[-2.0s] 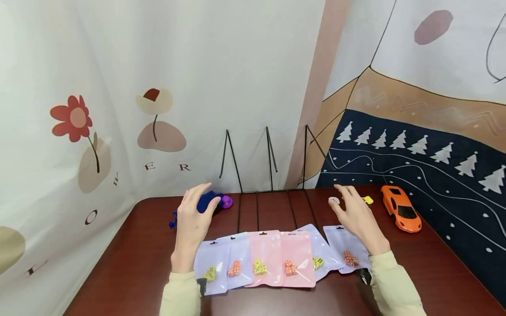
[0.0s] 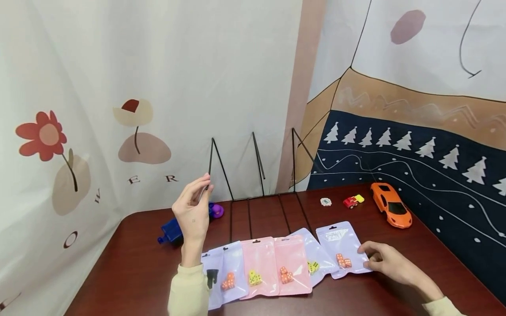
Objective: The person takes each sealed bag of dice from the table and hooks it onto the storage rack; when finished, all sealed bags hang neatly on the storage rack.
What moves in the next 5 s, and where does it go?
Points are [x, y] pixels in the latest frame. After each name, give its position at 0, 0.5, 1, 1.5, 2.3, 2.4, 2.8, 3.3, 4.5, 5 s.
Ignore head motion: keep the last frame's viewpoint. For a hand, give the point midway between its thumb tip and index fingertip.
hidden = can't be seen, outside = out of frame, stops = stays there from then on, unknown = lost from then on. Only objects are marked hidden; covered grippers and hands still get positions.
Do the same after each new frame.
purple bag of orange dice: [343, 249] [347, 234] [344, 223] [338, 217] [340, 212] [338, 212] [330, 202] [327, 198] [316, 183] [311, 178]
right hand: [355, 260] [360, 249] [359, 239] [352, 235] [353, 233] [352, 232] [344, 223] [339, 218] [327, 202] [322, 196]

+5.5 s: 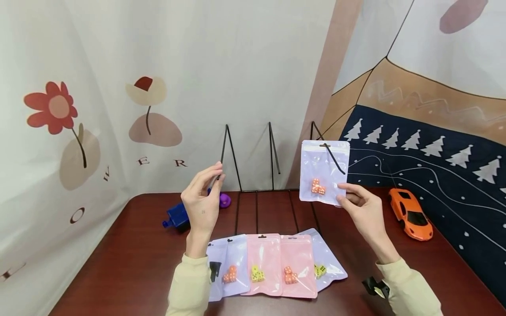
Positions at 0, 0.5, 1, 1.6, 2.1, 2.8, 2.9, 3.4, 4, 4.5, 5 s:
purple bag of orange dice: [324, 172] [323, 167] [323, 162] [318, 158] [316, 155] [314, 152] [315, 153] [319, 150] [315, 150] stops
right hand: [333, 191] [331, 187] [329, 182] [324, 176] [321, 173] [321, 168] [321, 168] [328, 166] [327, 172] [330, 194] [333, 218]

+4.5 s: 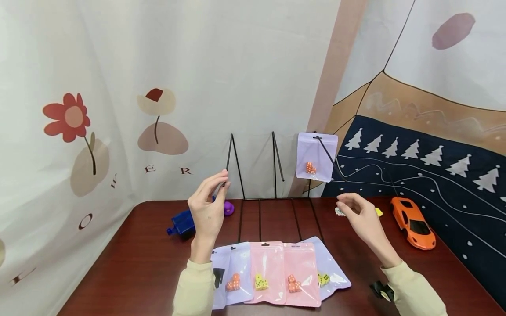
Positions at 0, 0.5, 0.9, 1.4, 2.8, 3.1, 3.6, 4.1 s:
purple bag of yellow dice: [325, 267] [325, 267] [325, 267] [325, 267] [326, 262] [330, 258] [335, 250] [334, 237]
right hand: [332, 201] [335, 225] [333, 253] [332, 261] [333, 267] [338, 263] [344, 255] [347, 245]

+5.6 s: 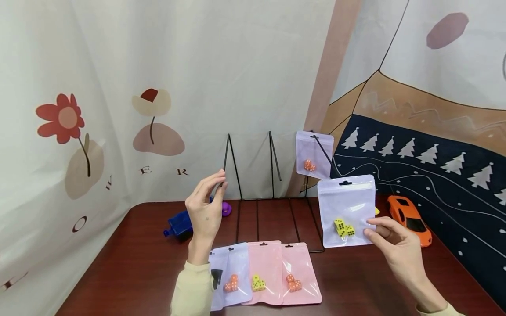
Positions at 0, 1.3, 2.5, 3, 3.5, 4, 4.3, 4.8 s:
purple bag of yellow dice: [347, 212] [342, 208] [334, 195] [326, 189] [323, 182] [324, 177] [323, 176] [320, 172]
right hand: [360, 227] [355, 222] [345, 209] [337, 202] [334, 196] [333, 190] [332, 189] [328, 185]

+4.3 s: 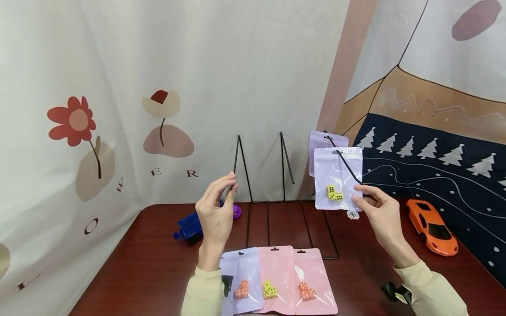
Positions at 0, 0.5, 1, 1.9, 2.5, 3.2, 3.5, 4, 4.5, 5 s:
purple bag of yellow dice: [338, 178] [334, 175] [333, 171] [329, 163] [329, 160] stops
right hand: [348, 192] [343, 188] [341, 183] [335, 177] [337, 176] [341, 181] [336, 198] [336, 234] [328, 265] [323, 280]

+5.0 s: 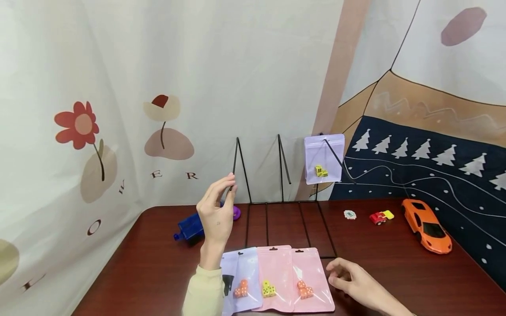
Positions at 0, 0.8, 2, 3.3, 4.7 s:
pink bag of orange dice: [311, 280] [311, 279] [318, 272] [316, 238] [296, 210]
right hand: [321, 277] [319, 287] [327, 276] [330, 246] [312, 220]

